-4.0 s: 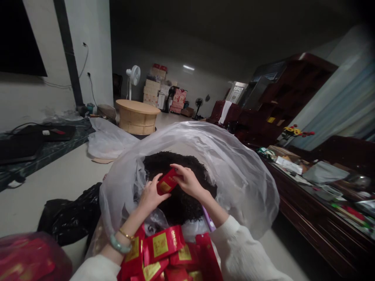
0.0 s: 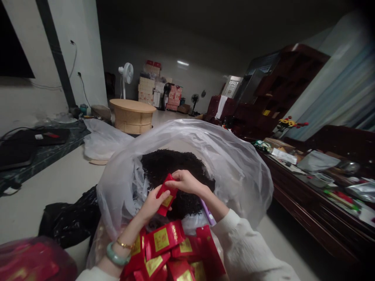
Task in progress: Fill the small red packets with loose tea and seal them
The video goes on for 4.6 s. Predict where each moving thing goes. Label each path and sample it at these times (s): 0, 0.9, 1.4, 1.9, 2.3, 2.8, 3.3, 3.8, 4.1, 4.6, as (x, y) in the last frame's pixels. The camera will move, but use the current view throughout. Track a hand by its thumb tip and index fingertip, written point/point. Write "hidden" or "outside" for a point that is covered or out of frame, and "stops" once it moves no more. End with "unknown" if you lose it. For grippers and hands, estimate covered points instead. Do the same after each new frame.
red tea packet with gold label: (167, 197) (170, 201) (169, 203) (164, 198) (164, 200) (165, 205) stops
purple heat sealer: (207, 212) (207, 212) (207, 212) (205, 197) (202, 183) (175, 186) (175, 184) (181, 181) (178, 186) (178, 186)
left hand: (172, 190)/(171, 187) (172, 189)/(173, 189) (179, 194)/(176, 190) (174, 189)/(171, 187) (175, 191)/(172, 190) (177, 194)/(173, 195) (166, 183)/(173, 193) stops
right hand: (165, 183)/(173, 188) (163, 180)/(174, 185) (161, 181)/(172, 188) (202, 201)/(205, 189) (200, 188)/(198, 182) (178, 193)/(174, 188) (177, 190)/(173, 188) (181, 188)/(177, 183) (179, 193)/(175, 188) (179, 192)/(175, 187)

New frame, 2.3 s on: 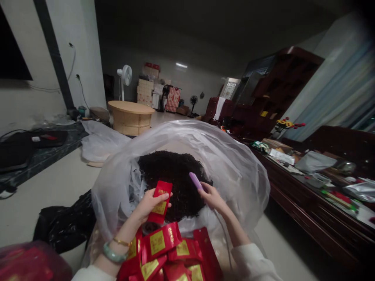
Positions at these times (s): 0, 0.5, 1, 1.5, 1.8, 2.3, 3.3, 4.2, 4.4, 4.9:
red tea packet with gold label: (161, 202) (161, 207) (161, 207) (161, 205) (161, 206) (161, 206) (161, 207) (160, 206) (160, 208) (159, 217)
purple heat sealer: (198, 185) (170, 188) (170, 186) (177, 183) (173, 187) (174, 187) (174, 188) (191, 181) (199, 187) (201, 195)
left hand: (171, 193)/(169, 192) (173, 196)/(169, 197) (162, 185)/(170, 194) (159, 185)/(170, 194) (160, 186)/(170, 195) (161, 184)/(172, 195) (161, 186)/(172, 196) (159, 186)/(171, 197) (159, 187)/(171, 198) (163, 195)/(168, 203)
right hand: (197, 190)/(195, 184) (174, 195)/(170, 190) (174, 192)/(170, 189) (177, 190)/(174, 185) (176, 195)/(172, 190) (176, 194)/(171, 188) (175, 194)/(172, 189) (189, 186)/(189, 180) (198, 192)/(200, 185) (158, 191)/(163, 195)

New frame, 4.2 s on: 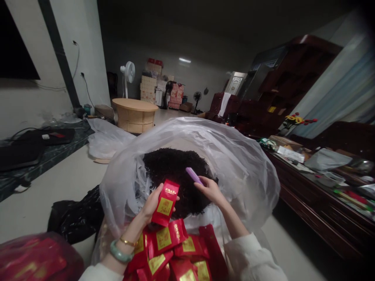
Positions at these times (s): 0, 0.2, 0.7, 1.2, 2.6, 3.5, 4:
red tea packet with gold label: (166, 203) (165, 204) (166, 214) (163, 233) (188, 243) (161, 222) (161, 222)
purple heat sealer: (196, 178) (204, 184) (205, 192) stops
red tea packet with gold label: (211, 245) (211, 245) (211, 245) (211, 245) (211, 245) (221, 242) (209, 237)
left hand: (164, 183)/(176, 194) (164, 184)/(177, 195) (168, 192)/(174, 200) (166, 207)/(168, 215) (182, 247)/(176, 249) (164, 209)/(162, 209) (161, 208)/(164, 208)
right hand: (194, 184)/(194, 178) (203, 189)/(204, 182) (163, 188)/(168, 192) (160, 198)/(166, 206) (179, 238)/(181, 248) (217, 230)/(213, 230) (209, 225)/(208, 229)

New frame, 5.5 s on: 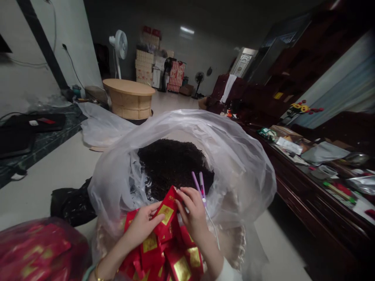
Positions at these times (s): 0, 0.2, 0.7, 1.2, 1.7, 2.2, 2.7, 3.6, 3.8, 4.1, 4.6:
red tea packet with gold label: (168, 211) (166, 209) (159, 200) (161, 187) (162, 177) (162, 183) (155, 183) (146, 182) stops
left hand: (167, 215)/(172, 204) (163, 211)/(168, 199) (158, 197)/(162, 186) (153, 179)/(158, 179) (155, 181)/(163, 169) (152, 188)/(163, 173) (151, 187)/(158, 175) (147, 184)/(145, 175) stops
right hand: (180, 200)/(175, 190) (176, 194)/(176, 196) (163, 197)/(166, 201) (163, 187)/(158, 185) (166, 174)/(159, 175) (167, 173)/(155, 180) (169, 168)/(157, 182) (153, 169)/(156, 164) (163, 159)/(163, 154) (155, 153)/(161, 143) (158, 165)/(162, 152)

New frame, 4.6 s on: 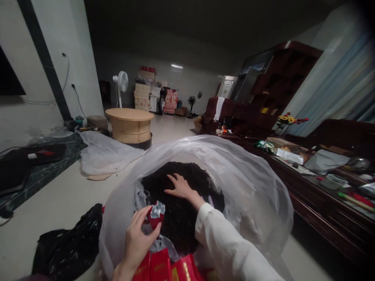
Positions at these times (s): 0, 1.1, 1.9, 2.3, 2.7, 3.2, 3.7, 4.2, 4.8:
red tea packet with gold label: (156, 216) (155, 218) (157, 211) (160, 213) (156, 213) (157, 213) (157, 214) (159, 214) (164, 208)
left hand: (156, 220)/(153, 208) (156, 220)/(153, 208) (158, 214)/(154, 202) (160, 216)/(157, 204) (156, 216)/(152, 205) (157, 217)/(153, 205) (157, 218)/(153, 206) (159, 218)/(156, 205) (165, 210)/(162, 199)
right hand: (164, 192)/(166, 177) (158, 186)/(158, 179) (184, 175)/(177, 176) (185, 175)/(181, 176) (171, 182)/(170, 177) (159, 195)/(161, 184) (165, 187)/(164, 185) (185, 171)/(179, 173) (184, 174)/(181, 175)

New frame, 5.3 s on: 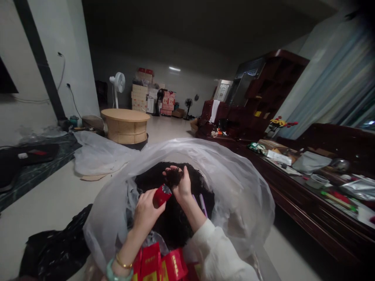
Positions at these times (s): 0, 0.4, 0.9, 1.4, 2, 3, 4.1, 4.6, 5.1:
red tea packet with gold label: (162, 197) (160, 194) (160, 196) (158, 195) (158, 197) (155, 200) (153, 200) stops
handful of dark loose tea: (173, 177) (166, 184) hidden hidden hidden hidden hidden hidden hidden
left hand: (161, 199)/(159, 190) (159, 198)/(157, 188) (159, 199)/(158, 189) (160, 198)/(157, 188) (159, 198)/(156, 189) (156, 202)/(152, 191) (154, 202)/(151, 192) stops
right hand: (185, 165)/(171, 168) (173, 171)/(160, 175) (166, 188)/(162, 184) (163, 189)/(159, 177) (171, 175)/(170, 171) (157, 174)/(161, 170) (131, 178)/(132, 174) unknown

